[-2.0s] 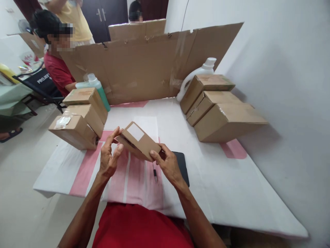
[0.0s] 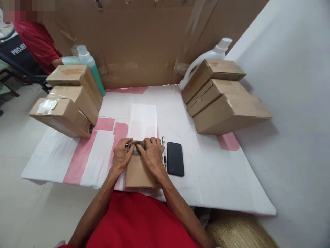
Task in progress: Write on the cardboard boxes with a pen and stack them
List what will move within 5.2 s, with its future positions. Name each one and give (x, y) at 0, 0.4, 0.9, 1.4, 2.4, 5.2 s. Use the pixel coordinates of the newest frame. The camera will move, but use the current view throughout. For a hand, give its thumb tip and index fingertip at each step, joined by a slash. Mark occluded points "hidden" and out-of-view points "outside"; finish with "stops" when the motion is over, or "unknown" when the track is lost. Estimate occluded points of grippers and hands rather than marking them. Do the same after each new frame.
pen: (164, 152) (165, 142) (163, 142) (165, 145) (152, 147) (165, 138)
black smartphone: (175, 158) (175, 158) (175, 158) (175, 158) (175, 158) (144, 165)
left hand: (132, 146)/(133, 140) (136, 144)/(137, 140) (134, 148)/(130, 136) (132, 149)/(127, 137) (137, 159)/(127, 140) unknown
right hand: (139, 145)/(143, 144) (161, 144)/(160, 142) (147, 147)/(155, 141) (165, 151)/(163, 151) (139, 147)/(139, 147) (150, 156)/(132, 163)

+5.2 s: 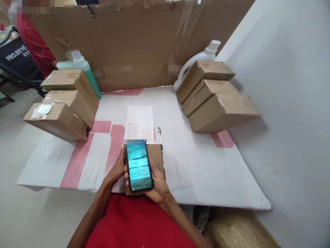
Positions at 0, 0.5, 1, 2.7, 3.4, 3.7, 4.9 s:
flat cardboard box with printed text: hidden hidden (135, 174) (260, 159) (230, 133) stops
long cardboard box with white label: (56, 122) (56, 122) (56, 122) (56, 122) (56, 122) (56, 122) (121, 135)
black smartphone: (139, 165) (142, 167) (152, 160) (177, 164) stops
right hand: (146, 156)/(128, 164) (151, 158)/(131, 164) (166, 152)/(142, 157) (291, 162)/(263, 161) unknown

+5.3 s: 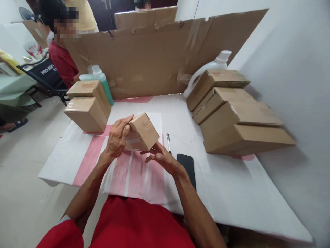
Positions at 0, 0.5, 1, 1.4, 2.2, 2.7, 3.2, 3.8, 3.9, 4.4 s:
long cardboard box with white label: (140, 133) (143, 162) (147, 177) (148, 181) (146, 182) (147, 179) (147, 181) (147, 180) stops
pen: (169, 143) (169, 143) (169, 143) (169, 143) (169, 143) (168, 144) (173, 144) (173, 142) (178, 133) (164, 141)
left hand: (128, 125)/(134, 116) (129, 130)/(129, 140) (136, 139)/(142, 137) (144, 141)/(148, 141) (146, 143)/(148, 141) (151, 157)/(146, 139) (151, 157)/(146, 141) (150, 157)/(146, 141) stops
right hand: (153, 153)/(143, 140) (147, 144)/(151, 141) (145, 153)/(153, 141) (150, 143)/(153, 143) (147, 144)/(150, 140) (169, 156)/(168, 155) (159, 142)/(159, 142) (156, 143)/(157, 144) (163, 136)/(163, 138) (160, 149)/(165, 151)

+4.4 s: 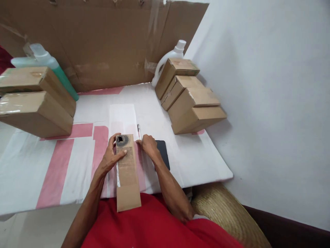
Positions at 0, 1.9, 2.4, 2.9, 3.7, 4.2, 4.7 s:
long cardboard box with white label: (127, 173) hidden hidden (126, 174) (124, 171) (120, 171) (110, 153)
black smartphone: (162, 154) (122, 148) (124, 151) (136, 143) (155, 152) stops
right hand: (137, 141)/(142, 142) (129, 137)/(111, 144) (132, 139)/(113, 149) (147, 134)/(127, 140) (158, 150)/(158, 149) (131, 195)/(129, 159) (118, 171)/(128, 140)

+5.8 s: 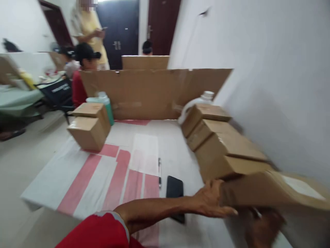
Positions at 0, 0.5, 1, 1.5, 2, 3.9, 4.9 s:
long cardboard box with white label: (273, 193) (255, 186) stops
plain taped cardboard box: (88, 133) (88, 133) (100, 144) (126, 164) (124, 153) (139, 190) (133, 209)
left hand: (237, 217)/(220, 179) (65, 134)/(60, 135) unknown

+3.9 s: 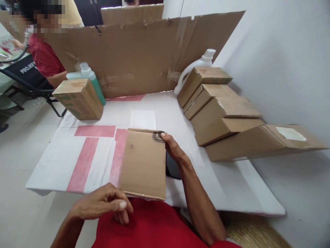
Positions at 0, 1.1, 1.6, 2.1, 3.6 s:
plain taped cardboard box: (143, 164) (138, 182) (137, 179) (138, 177) (137, 180)
pen: (158, 142) (158, 142) (159, 137) (174, 140) (160, 135)
left hand: (128, 202)/(133, 213) (146, 149)/(142, 150) (142, 146)/(139, 149) (144, 161)/(139, 146) (143, 159)/(138, 145)
right hand: (160, 131)/(151, 136) (147, 150)/(142, 148) (156, 144)/(157, 145) (163, 140)/(163, 143) (157, 145)/(158, 141)

